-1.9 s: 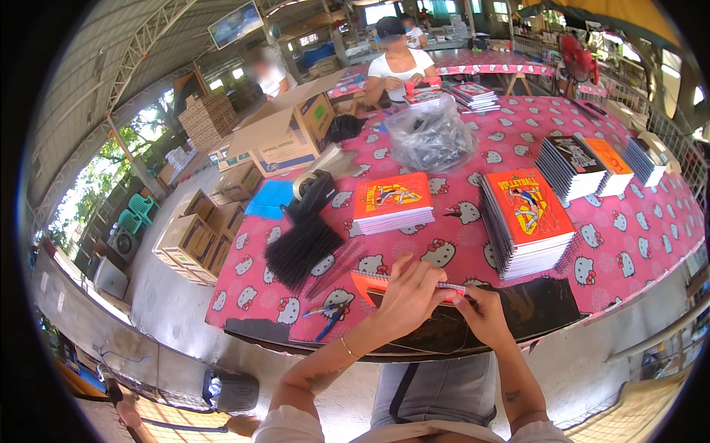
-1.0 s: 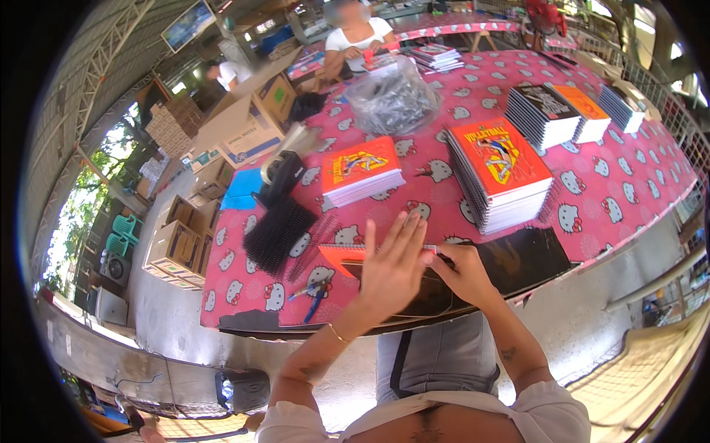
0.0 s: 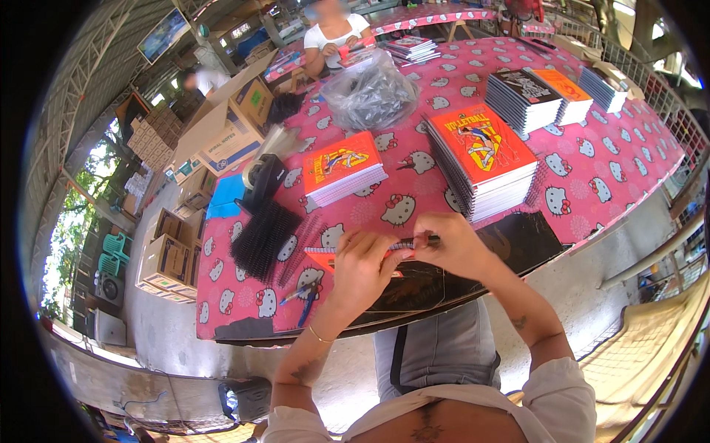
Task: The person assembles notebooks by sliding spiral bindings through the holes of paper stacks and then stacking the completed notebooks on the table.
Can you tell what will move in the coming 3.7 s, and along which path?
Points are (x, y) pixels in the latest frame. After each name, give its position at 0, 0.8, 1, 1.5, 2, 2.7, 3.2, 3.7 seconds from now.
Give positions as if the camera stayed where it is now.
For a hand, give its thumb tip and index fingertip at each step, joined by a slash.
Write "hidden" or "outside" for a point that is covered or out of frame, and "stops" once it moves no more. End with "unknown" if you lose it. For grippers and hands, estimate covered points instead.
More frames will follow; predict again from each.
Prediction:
orange volleyball notebook: (364, 257) (369, 250) (416, 122) (507, 115) (488, 138) stops
orange volleyball notebook: (342, 162) (342, 162) (342, 162) (342, 162) (342, 162) (358, 151) (422, 230) (429, 234)
black spiral coil: (372, 247) (459, 158) (483, 132) (536, 73) (450, 153) hidden hidden hidden
left hand: (406, 254)/(394, 244) (365, 251)/(363, 232) (360, 118)/(355, 103) (487, 70)/(480, 43) (451, 97)/(447, 83) (331, 161)/(334, 140) (386, 224)/(399, 196) (396, 231)/(414, 202)
right hand: (414, 249)/(421, 241) (446, 233)/(458, 195) (534, 167)/(551, 138) (520, 141)/(533, 109) (450, 185)/(462, 158) (431, 205)/(455, 151) (435, 253)/(436, 243) (439, 254)/(439, 237)

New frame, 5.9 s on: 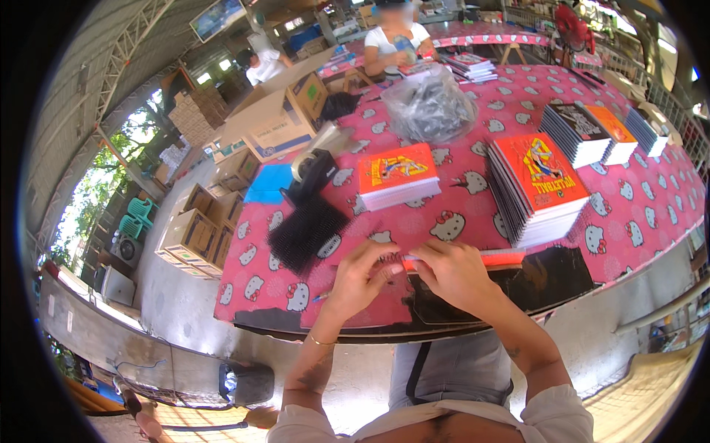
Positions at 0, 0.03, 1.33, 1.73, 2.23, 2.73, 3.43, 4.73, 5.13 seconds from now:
orange volleyball notebook: (464, 262) (463, 263) (468, 259) (456, 262) (465, 261) (461, 260) (455, 266) (446, 264) (492, 220)
black spiral coil: (372, 264) (371, 264) (394, 254) (391, 258) (423, 251) (430, 248) (447, 255) (453, 257) hidden
dark glossy pouch stand: (457, 301) (457, 301) (504, 298) stops
left hand: (396, 262)/(394, 246) (398, 264)/(396, 247) (437, 280)/(405, 243) (439, 285)/(410, 247) (460, 293)/(440, 248) (466, 284)/(448, 237) (473, 288)/(455, 240) (490, 269)/(487, 258) (466, 204)/(477, 186)
right hand: (417, 265)/(421, 258) (418, 265)/(421, 257) (446, 267)/(446, 259) (452, 269)/(449, 254) (477, 264)/(468, 254) (476, 274)/(475, 228) (478, 272)/(476, 260) (503, 266)/(501, 261) (558, 224)/(575, 196)

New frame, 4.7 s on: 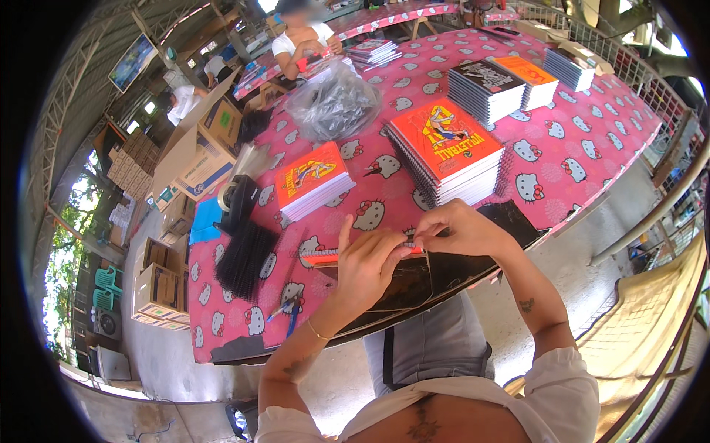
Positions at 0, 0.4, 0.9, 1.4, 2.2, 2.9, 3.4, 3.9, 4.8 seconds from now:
orange volleyball notebook: (364, 256) (384, 203) (445, 135) stops
orange volleyball notebook: (311, 174) (311, 174) (311, 174) (315, 173) (380, 238) (360, 257) (326, 263) (366, 248) (373, 250)
black spiral coil: hidden hidden hidden hidden hidden hidden (281, 236) (301, 271) (305, 261)
dark glossy pouch stand: (386, 286) (386, 286) (386, 286) (386, 286) (386, 286) (370, 287) (353, 291) (371, 293) (371, 293)
left hand: (407, 250)/(401, 240) (348, 198)/(351, 178) (414, 168)/(431, 155) (313, 199)/(316, 189) (368, 232)/(380, 206) (299, 268)/(295, 251) (297, 238)/(292, 224) (329, 266)/(323, 255) (334, 262)/(330, 249)
right hand: (421, 243)/(419, 239) (468, 186)/(477, 154) (493, 158)/(492, 137) (491, 199)/(493, 178) (425, 255)/(428, 235) (400, 262)/(411, 228) (379, 255)/(389, 218) (345, 256)/(344, 248) (355, 255)/(348, 245)

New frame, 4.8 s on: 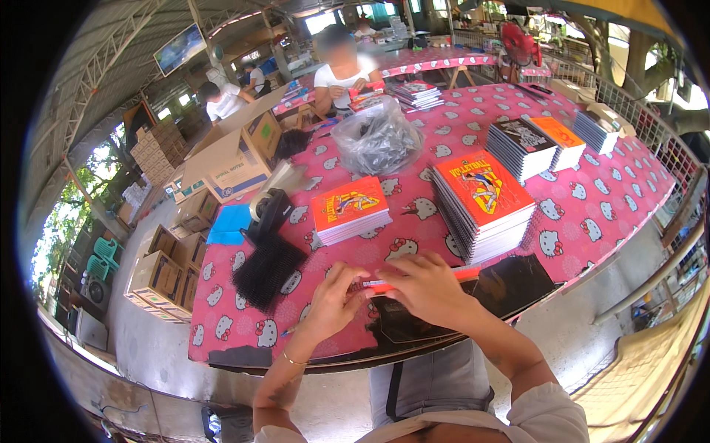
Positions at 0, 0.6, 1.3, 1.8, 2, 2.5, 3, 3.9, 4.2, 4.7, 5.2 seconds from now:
orange volleyball notebook: (422, 281) (422, 281) (421, 285) (412, 288) (423, 287) (410, 287) (400, 284) (392, 288) (391, 287) (389, 287) (487, 197)
black spiral coil: (338, 285) (352, 284) (376, 283) (382, 283) (397, 283) (389, 278) (380, 277) (387, 281) (389, 280) (390, 280) hidden
left hand: (367, 290)/(366, 277) (400, 303)/(362, 268) (421, 321)/(398, 279) (431, 325)/(410, 282) (420, 300)/(406, 262) (439, 311)/(416, 264) (439, 298)/(410, 253) (448, 318)/(430, 275) (434, 285)/(430, 277) (430, 286)/(424, 282) (488, 188)/(485, 132)
right hand: (390, 286)/(387, 275) (403, 289)/(394, 276) (428, 285)/(416, 273) (444, 289)/(438, 258) (450, 292)/(449, 271) (440, 288)/(440, 279) (437, 294)/(430, 283) (431, 294)/(427, 283) (450, 283)/(443, 274) (440, 286)/(446, 279) (511, 240)/(517, 189)

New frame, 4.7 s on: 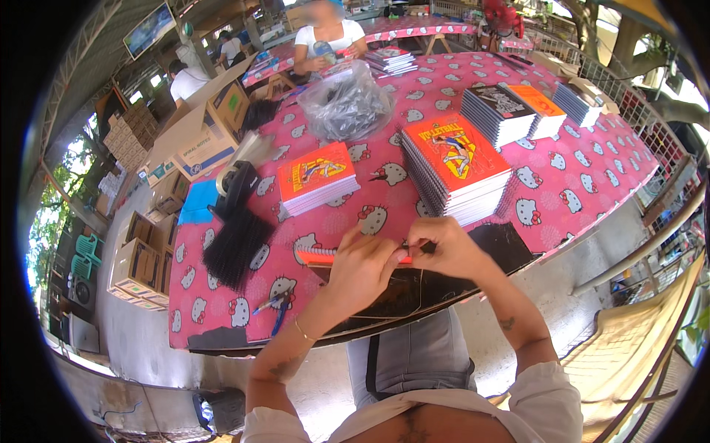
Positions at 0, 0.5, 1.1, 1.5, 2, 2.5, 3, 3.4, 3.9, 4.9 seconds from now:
orange volleyball notebook: (355, 258) (453, 161) (463, 145) (456, 149) stops
orange volleyball notebook: (316, 171) (316, 171) (316, 171) (314, 168) (393, 233) (390, 249) (368, 253) (364, 253) (364, 253) (376, 259)
black spiral coil: hidden hidden hidden hidden hidden hidden hidden hidden (264, 236) (284, 270)
dark glossy pouch stand: (375, 292) (375, 292) (375, 292) (375, 292) (375, 292) (375, 292) (375, 292) (375, 292) (375, 292) (360, 298)
left hand: (400, 256)/(394, 251) (459, 149)/(456, 89) (406, 112)/(400, 100) (308, 193)/(309, 184) (363, 219)/(372, 201) (361, 247)/(373, 226) (303, 257)/(304, 250) (276, 247)/(269, 247) (270, 248)/(264, 228) (301, 268)/(299, 258)
right hand: (411, 256)/(417, 249) (485, 207)/(492, 153) (443, 179)/(450, 147) (437, 194)/(435, 167) (426, 255)/(430, 239) (418, 271)/(418, 248) (406, 269)/(425, 222) (441, 188)/(442, 169) (402, 152)/(408, 115) (335, 267)/(336, 257)

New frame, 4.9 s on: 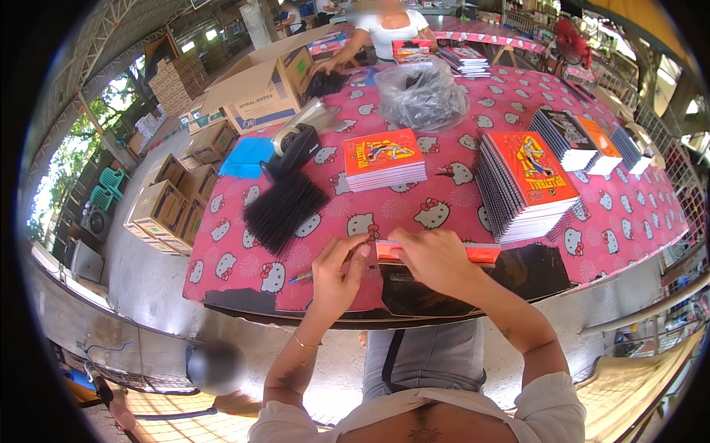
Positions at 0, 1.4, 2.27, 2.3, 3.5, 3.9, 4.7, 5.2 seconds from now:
black spiral coil: (346, 246) (344, 243) (352, 239) (354, 239) (387, 236) (396, 242) (410, 240) (405, 243)
left hand: (365, 248)/(364, 237) (376, 258)/(378, 243) (388, 252)/(381, 225) (395, 255)/(382, 223) (437, 276)/(411, 231) (441, 287)/(421, 242) (446, 275)/(432, 237) (460, 280)/(441, 225)
right hand: (396, 254)/(400, 244) (403, 261)/(398, 249) (425, 257)/(417, 246) (425, 257)/(418, 246) (454, 255)/(442, 241) (447, 254)/(439, 231) (455, 262)/(453, 250) (456, 265)/(457, 254)

